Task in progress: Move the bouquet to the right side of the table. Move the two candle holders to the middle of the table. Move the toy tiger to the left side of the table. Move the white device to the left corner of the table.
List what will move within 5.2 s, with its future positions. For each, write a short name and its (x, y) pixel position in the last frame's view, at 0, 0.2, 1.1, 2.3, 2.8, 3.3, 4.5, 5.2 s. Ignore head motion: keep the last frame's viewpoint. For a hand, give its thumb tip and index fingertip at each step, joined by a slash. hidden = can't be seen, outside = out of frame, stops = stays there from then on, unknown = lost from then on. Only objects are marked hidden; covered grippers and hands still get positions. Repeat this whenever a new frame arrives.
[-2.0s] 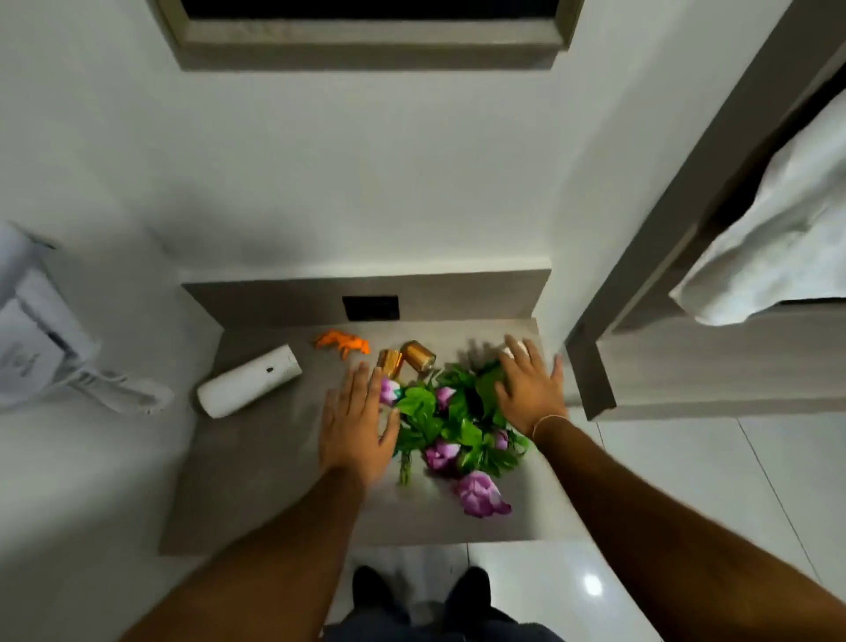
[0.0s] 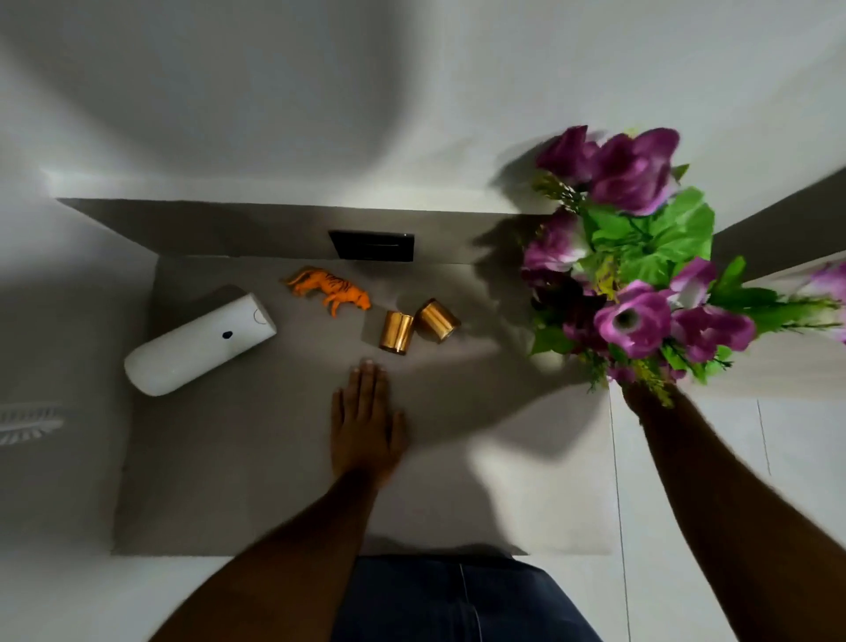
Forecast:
gold candle holder: (438, 319) (438, 319) (462, 294) (454, 295) stops
gold candle holder: (397, 331) (397, 331) (397, 331) (397, 297) stops
white cylindrical device: (200, 345) (200, 345) (200, 345) (200, 345) (200, 345) (200, 345) (195, 333) (164, 280)

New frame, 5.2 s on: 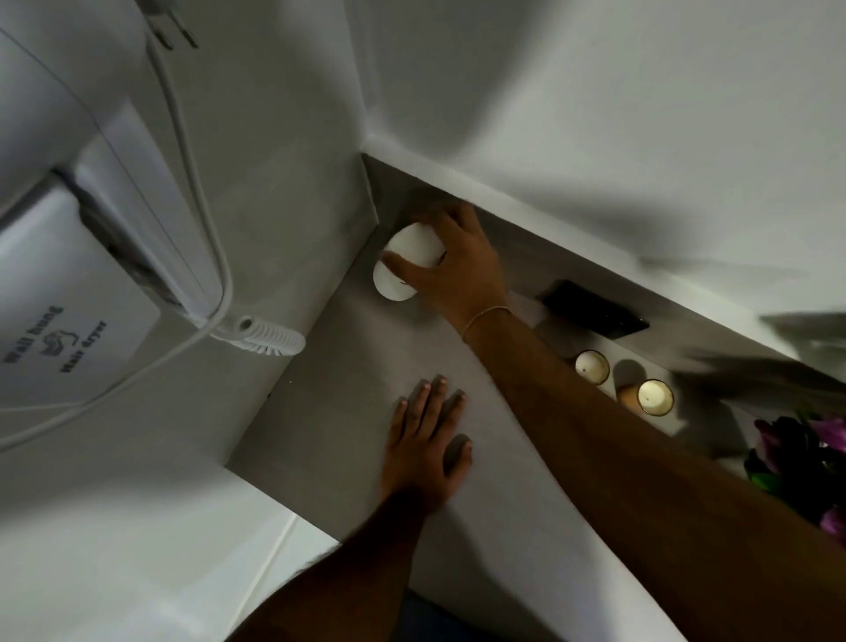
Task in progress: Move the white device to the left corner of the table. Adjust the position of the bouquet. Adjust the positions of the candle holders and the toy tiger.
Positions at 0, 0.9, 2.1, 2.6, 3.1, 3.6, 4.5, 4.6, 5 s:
purple flower bouquet: (804, 466) (804, 466) outside outside outside outside stops
gold candle holder: (650, 397) (650, 397) (650, 397) (650, 397) (650, 397) (650, 397) (629, 370) stops
white cylindrical device: (407, 259) (384, 251) stops
left hand: (466, 441)/(457, 392) (466, 446)/(460, 399) (579, 511)/(596, 461) (581, 510)/(593, 460) (578, 509)/(592, 458) (537, 477)/(541, 428) (473, 449)/(471, 399) stops
right hand: (383, 263)/(415, 220) (550, 418)/(561, 420) (721, 490)/(741, 522) (741, 492)/(768, 505) (744, 490)/(759, 496) (661, 506)/(713, 513) (607, 380)/(633, 366) (606, 379)/(633, 364) (579, 409)/(584, 400)

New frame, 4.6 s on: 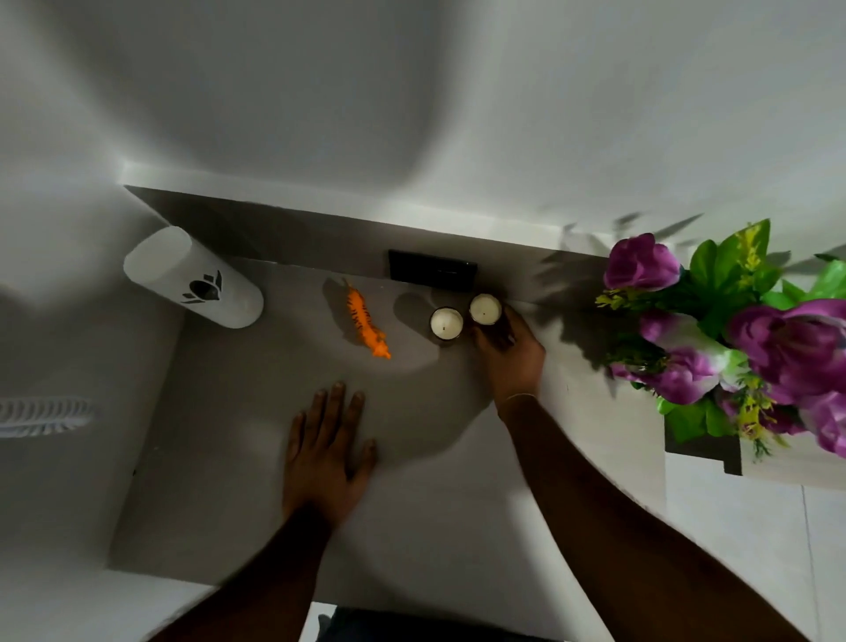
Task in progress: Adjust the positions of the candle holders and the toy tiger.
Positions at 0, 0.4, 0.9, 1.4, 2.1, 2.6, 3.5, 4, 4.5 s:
gold candle holder: (446, 326) (446, 326) (446, 326) (446, 326) (446, 326) (446, 326) (446, 326) (401, 309) (365, 293)
orange toy tiger: (366, 323) (366, 323) (359, 320) (297, 312) (279, 306) stops
white cylindrical device: (194, 278) (194, 278) (194, 278) (194, 278) (197, 276) (172, 253) stops
left hand: (367, 444)/(353, 395) (366, 446)/(354, 395) (288, 434)/(276, 389) (280, 430)/(272, 388) (287, 438)/(278, 398) (287, 450)/(276, 416) (287, 435)/(273, 385) stops
right hand: (469, 330)/(490, 307) (455, 367)/(459, 356) (346, 350)/(380, 311) (287, 336)/(306, 331) (176, 313)/(213, 258) (163, 286)/(202, 244) (431, 368)/(473, 363) (392, 322)/(416, 314) (356, 307)/(383, 295)

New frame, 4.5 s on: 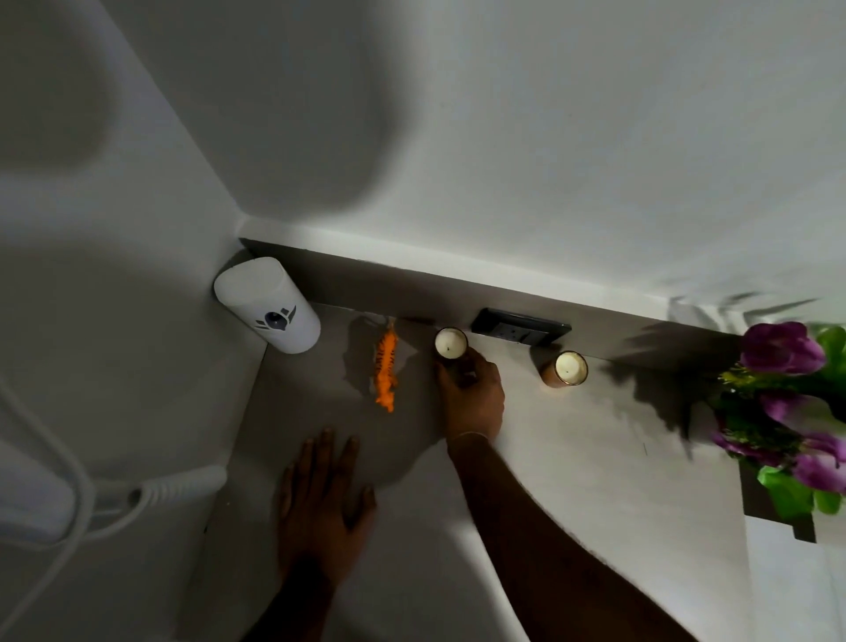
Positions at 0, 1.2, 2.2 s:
orange toy tiger: (386, 368) (386, 368) (351, 353)
right hand: (439, 360)/(463, 347) (515, 400)/(527, 404) (328, 379)/(355, 357)

